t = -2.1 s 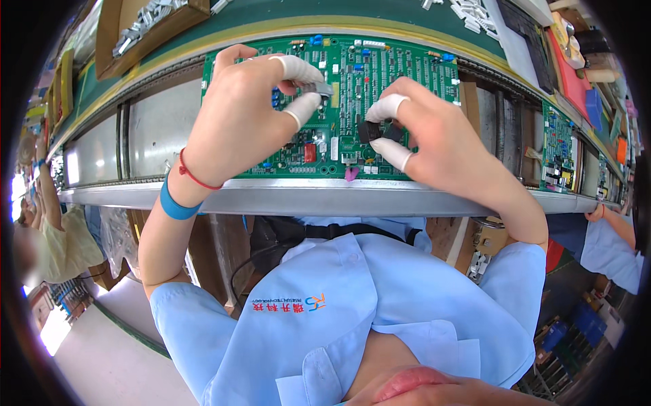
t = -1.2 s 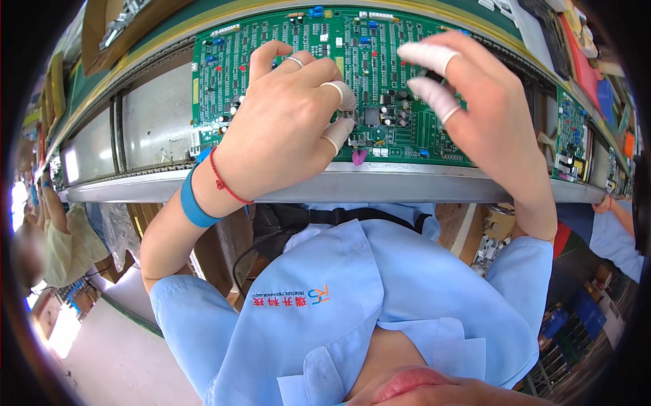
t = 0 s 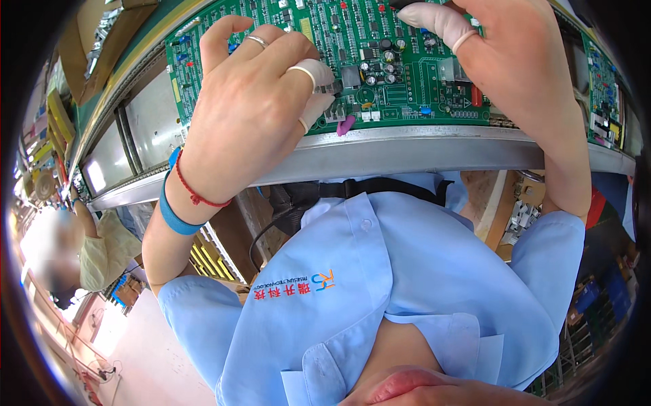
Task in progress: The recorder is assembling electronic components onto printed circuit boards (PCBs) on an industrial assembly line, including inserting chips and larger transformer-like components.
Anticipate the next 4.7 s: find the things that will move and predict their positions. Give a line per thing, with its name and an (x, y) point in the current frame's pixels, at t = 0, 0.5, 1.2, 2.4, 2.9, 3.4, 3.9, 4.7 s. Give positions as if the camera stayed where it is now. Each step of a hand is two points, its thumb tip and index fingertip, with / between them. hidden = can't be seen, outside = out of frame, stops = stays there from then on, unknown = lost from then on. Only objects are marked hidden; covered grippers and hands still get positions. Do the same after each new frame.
black square component: (402, 4) (386, 21) (201, 105) (203, 120) stops
left hand: (311, 96)/(320, 78) (107, 17)/(113, 11) (99, 46)/(89, 43) (76, 164)/(57, 131) (179, 134)/(179, 116) (163, 132)/(165, 116) (178, 133)/(167, 130) (186, 138)/(185, 127)
right hand: (418, 16)/outside (404, 29)/(379, 9) (214, 107)/(182, 101) (203, 114)/(189, 105) (373, 31)/outside (223, 117)/(192, 116) (207, 108)/(175, 98) (367, 57)/(314, 33)

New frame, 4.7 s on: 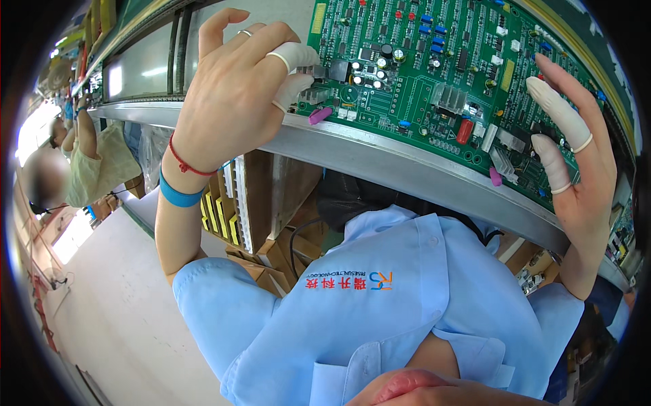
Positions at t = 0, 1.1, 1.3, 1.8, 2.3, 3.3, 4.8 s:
left hand: (299, 76)/(312, 63) (292, 72)/(310, 57) (290, 69)/(307, 57) (286, 64)/(303, 51) (288, 69)/(300, 56) (228, 56)/(231, 28) (177, 153)/(174, 144)

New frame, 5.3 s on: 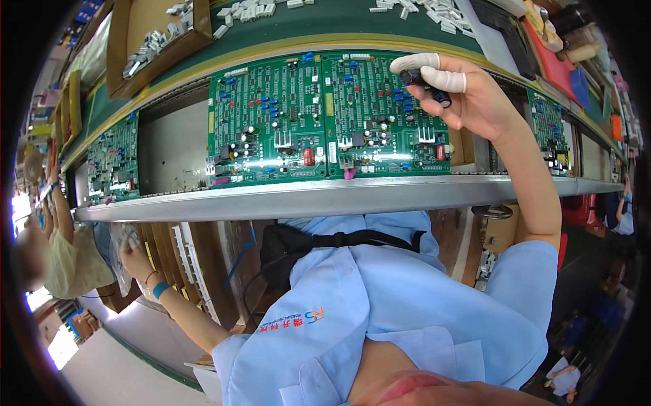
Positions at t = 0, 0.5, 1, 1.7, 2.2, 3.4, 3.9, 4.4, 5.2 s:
black cylindrical capacitor: (410, 76) (415, 98) (421, 113) (370, 152) (365, 157) hidden hidden (362, 156) (362, 156)
black cylindrical capacitor: (441, 98) (448, 114) (462, 136) hidden hidden hidden hidden hidden (401, 144)
left hand: (130, 236)/(127, 234) (223, 37)/(224, 25) (295, 10)/(287, 6) outside outside (368, 160)/(375, 153) (371, 172)/(370, 165) (354, 81)/(362, 68) outside
right hand: (425, 68)/(394, 66) (429, 89)/(404, 85) (435, 103)/(411, 108) (379, 160)/(380, 145) (379, 168)/(379, 149) (568, 328)/(572, 340) (563, 364)/(563, 384) (554, 378)/(558, 400) (405, 161)/(373, 113)

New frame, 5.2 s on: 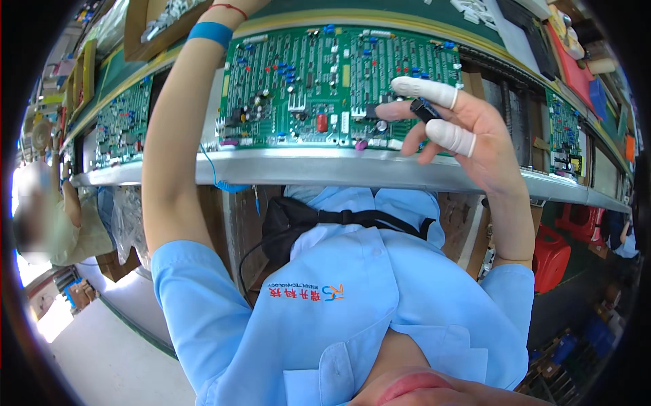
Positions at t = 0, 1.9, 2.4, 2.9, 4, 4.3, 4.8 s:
black cylindrical capacitor: (424, 111) (252, 119) (240, 122) hidden hidden hidden (240, 124)
left hand: outside (201, 118)/(191, 98) (204, 120)/(192, 99) (199, 121)/(189, 102) (171, 99)/(166, 85) (165, 28)/(160, 13) outside
right hand: (427, 127)/(398, 78) (274, 116)/(257, 107) (272, 123)/(267, 119) (315, 82)/(283, 68) (494, 238)/(502, 227) (503, 242)/(505, 237) (570, 226)/(578, 215)

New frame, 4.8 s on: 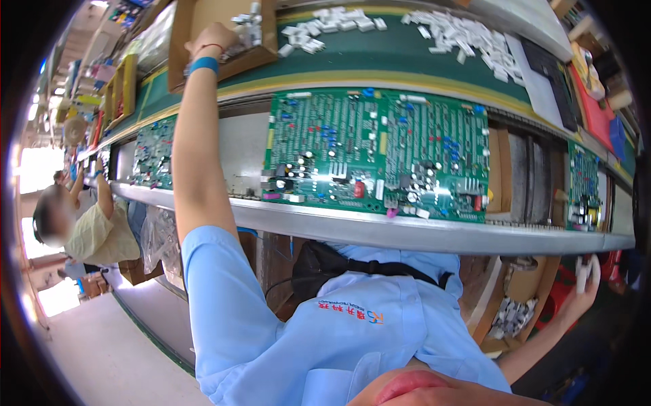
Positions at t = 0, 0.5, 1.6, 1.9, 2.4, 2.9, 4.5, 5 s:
square gray inductor: hidden (454, 196) (430, 190) (435, 191) hidden hidden hidden hidden
left hand: (229, 34)/(220, 33) (220, 31)/(216, 24) (146, 135)/(134, 116) (153, 234)/(143, 227) (181, 234)/(176, 231) (177, 223)/(176, 222) (441, 191)/(463, 120) (429, 189)/(465, 143)
right hand: (582, 267)/(591, 255) (469, 209)/(469, 182) (443, 208)/(435, 185) (451, 195)/(436, 177) (510, 195)/(511, 157) (536, 305)/(541, 302) unknown

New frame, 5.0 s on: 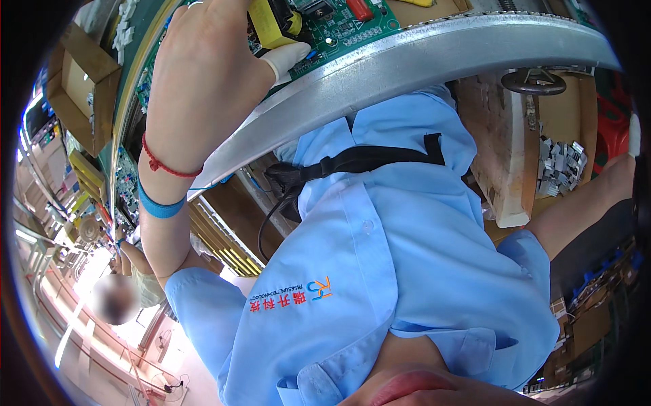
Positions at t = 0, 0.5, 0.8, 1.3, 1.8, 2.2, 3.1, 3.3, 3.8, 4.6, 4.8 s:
square gray inductor: hidden hidden hidden (162, 152) (175, 146) (177, 145) (176, 145) (176, 145) (176, 145) hidden hidden
yellow and black transformer: (276, 22) (283, 28) (231, 60) stops
yellow and black transformer: hidden hidden hidden hidden hidden hidden hidden (208, 237) (165, 253) (162, 128) (172, 129)
left hand: (281, 46)/outside (289, 52)/outside (214, 65)/outside (189, 235)/(175, 236) (225, 233)/(218, 235) (222, 235)/(215, 237) (208, 235)/(203, 229) (210, 239)/(204, 238) (160, 254)/(153, 246) (179, 140)/(129, 92) (185, 135)/(136, 93)

